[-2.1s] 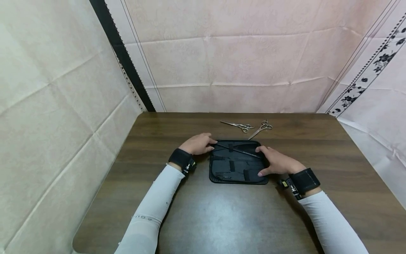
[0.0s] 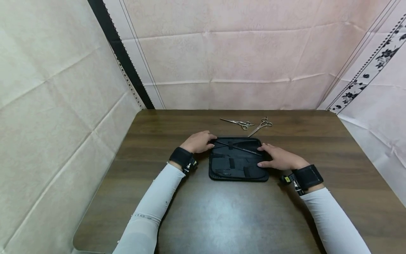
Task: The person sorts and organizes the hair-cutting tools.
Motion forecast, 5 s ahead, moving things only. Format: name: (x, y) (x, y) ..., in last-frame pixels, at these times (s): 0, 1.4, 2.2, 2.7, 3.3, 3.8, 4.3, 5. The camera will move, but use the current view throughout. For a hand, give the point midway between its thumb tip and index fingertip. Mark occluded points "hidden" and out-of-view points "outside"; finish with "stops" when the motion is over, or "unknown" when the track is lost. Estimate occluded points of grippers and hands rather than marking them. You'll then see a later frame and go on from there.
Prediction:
left hand: (215, 142) (217, 154) (216, 160) unknown
right hand: (255, 156) (260, 141) (268, 121) (265, 123) (268, 125) (271, 128) (272, 130) (274, 133)

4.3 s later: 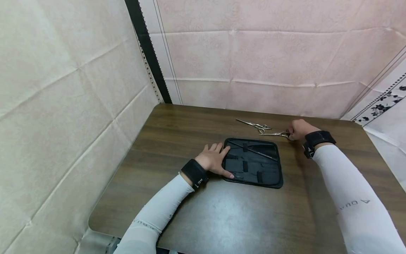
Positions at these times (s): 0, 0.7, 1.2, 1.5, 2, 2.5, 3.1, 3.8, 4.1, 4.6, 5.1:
silver thinning scissors: (278, 134) (282, 134) (280, 145) (283, 152) (289, 164) (293, 174) (292, 179) (289, 179) (286, 179) (280, 178) (275, 177)
right hand: (291, 136) (293, 139) (294, 149) (297, 156) (304, 170) (308, 179) (308, 184) (305, 185) (303, 184) (296, 183) (291, 181)

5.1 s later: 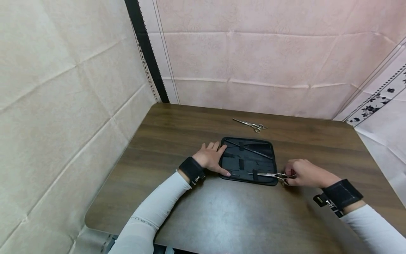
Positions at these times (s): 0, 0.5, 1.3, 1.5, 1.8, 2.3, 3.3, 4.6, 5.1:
silver thinning scissors: (270, 175) (267, 175) (264, 174) (263, 174) (261, 174) (260, 173) (259, 173) (255, 173) (254, 173)
right hand: (286, 179) (284, 179) (279, 177) (277, 177) (275, 176) (274, 176) (272, 176) (267, 176) (267, 175)

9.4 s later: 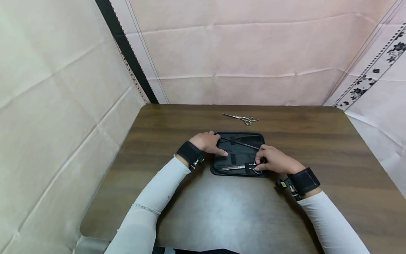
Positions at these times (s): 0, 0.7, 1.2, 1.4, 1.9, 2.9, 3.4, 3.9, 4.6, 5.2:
silver cutting scissors: (240, 118) (240, 118) (240, 118) (241, 118) (241, 120) (236, 116) (250, 115) (245, 117) (248, 121) (259, 119)
left hand: (222, 145) (233, 121) (237, 118) (236, 118) (236, 117) (230, 119) (244, 120) (252, 122) (248, 123) (226, 109)
right hand: (256, 168) (258, 170) (258, 169) (259, 169) (258, 169) (259, 169) (255, 135) (251, 127) (250, 125) (262, 123)

